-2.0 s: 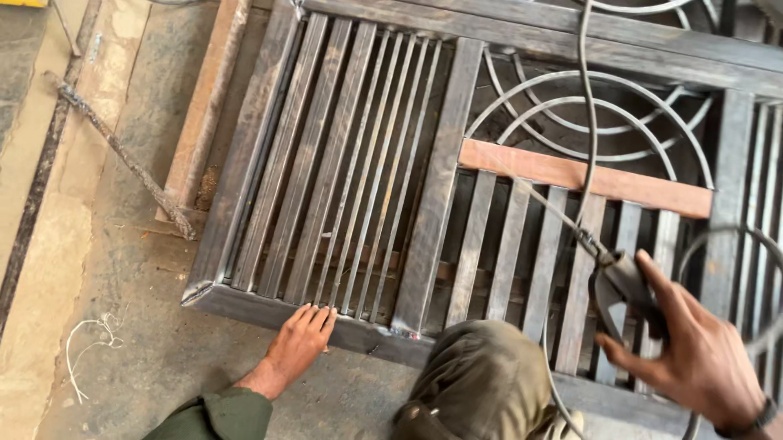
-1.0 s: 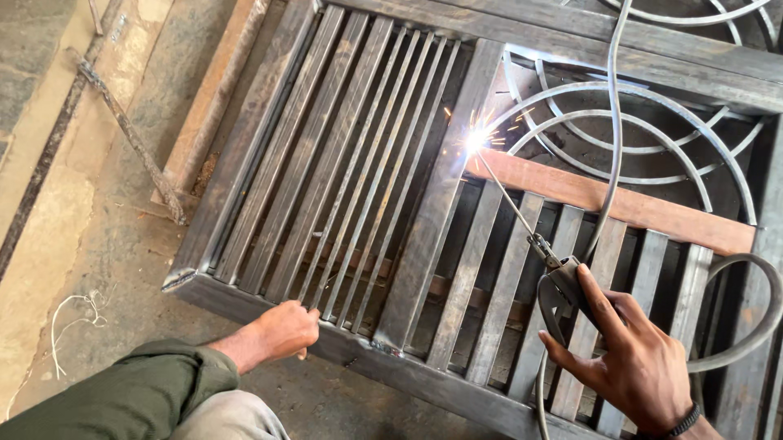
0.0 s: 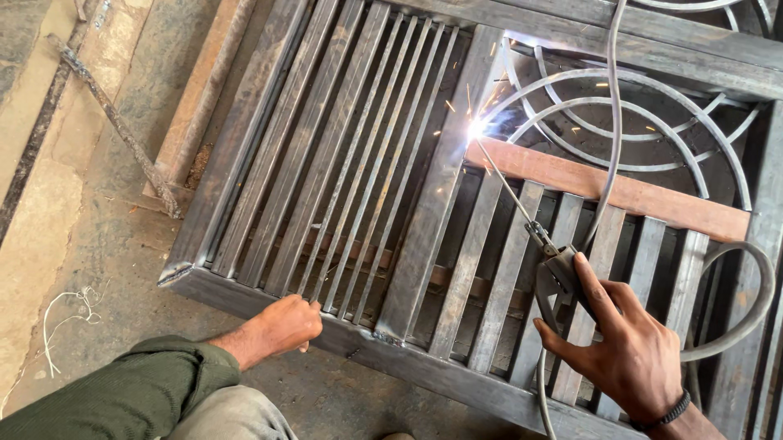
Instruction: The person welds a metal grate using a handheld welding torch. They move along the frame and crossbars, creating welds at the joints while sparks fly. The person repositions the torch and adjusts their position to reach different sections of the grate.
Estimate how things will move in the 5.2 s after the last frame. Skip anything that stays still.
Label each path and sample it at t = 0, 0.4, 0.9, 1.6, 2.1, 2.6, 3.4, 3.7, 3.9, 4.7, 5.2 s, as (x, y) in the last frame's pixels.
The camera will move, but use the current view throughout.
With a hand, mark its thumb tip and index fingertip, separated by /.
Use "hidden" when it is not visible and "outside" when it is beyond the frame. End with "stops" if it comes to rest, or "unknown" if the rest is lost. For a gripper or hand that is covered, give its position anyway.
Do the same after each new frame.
black welding electrode holder with rod: (565, 276) (569, 276) (564, 276) (562, 278) (599, 275) (582, 270) (509, 328) (468, 323) stops
left hand: (300, 350)/(298, 326) (302, 348)/(300, 325) (304, 348)/(300, 324) (302, 349)/(297, 323) (305, 359)/(307, 321) (305, 351)/(312, 321) (444, 203)/(432, 160) (443, 209)/(430, 164) (444, 210)/(430, 164) (446, 214)/(433, 168) (447, 216)/(433, 170)
right hand: (536, 328)/(580, 252) (544, 329)/(590, 254) (538, 329)/(583, 251) (534, 332)/(581, 257) (563, 327)/(636, 252) (538, 329)/(618, 257) (460, 339)/(547, 317) (428, 333)/(500, 314) (431, 337)/(499, 318) stops

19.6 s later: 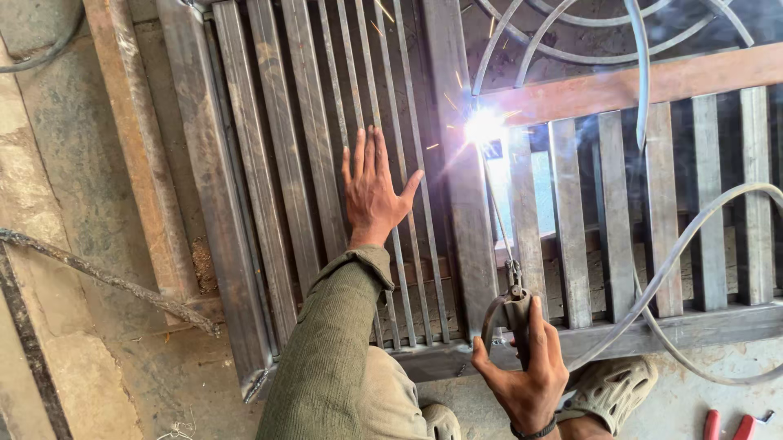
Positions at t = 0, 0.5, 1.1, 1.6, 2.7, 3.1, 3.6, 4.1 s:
black welding electrode holder with rod: (515, 317) (555, 274) (584, 112) (636, 137) outside outside outside outside
left hand: (421, 174)/(375, 130) (418, 167)/(370, 123) (416, 169)/(362, 119) (400, 163)/(346, 110) (393, 162)/(347, 111) (381, 154)/(340, 103) (375, 161)/(330, 106) (370, 162)/(325, 110)
right hand: (480, 339)/(539, 296) (508, 292)/(590, 243) (569, 175)/(597, 55) (605, 198)/(666, 87) (753, 169)/outside outside outside (764, 231)/outside

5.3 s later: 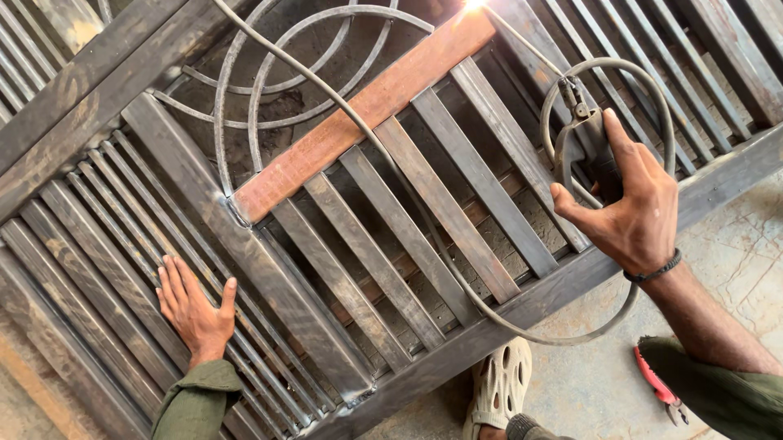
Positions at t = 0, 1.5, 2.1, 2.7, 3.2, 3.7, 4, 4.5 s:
black welding electrode holder with rod: (592, 149) (597, 147) (593, 144) (596, 145) (645, 141) (766, 269) outside (685, 171)
left hand: (234, 280)/(176, 258) (228, 283)/(170, 260) (229, 280)/(170, 260) (226, 280)/(169, 259) (228, 273)/(169, 251) (224, 253)/(165, 230) (210, 258)/(161, 235) (400, 261)/(386, 198)
right hand: (556, 188)/(612, 109) (561, 185)/(615, 111) (560, 183)/(611, 107) (560, 180)/(609, 103) (595, 175)/(676, 104) (694, 310)/outside (779, 330)/outside (645, 211)/(696, 122)

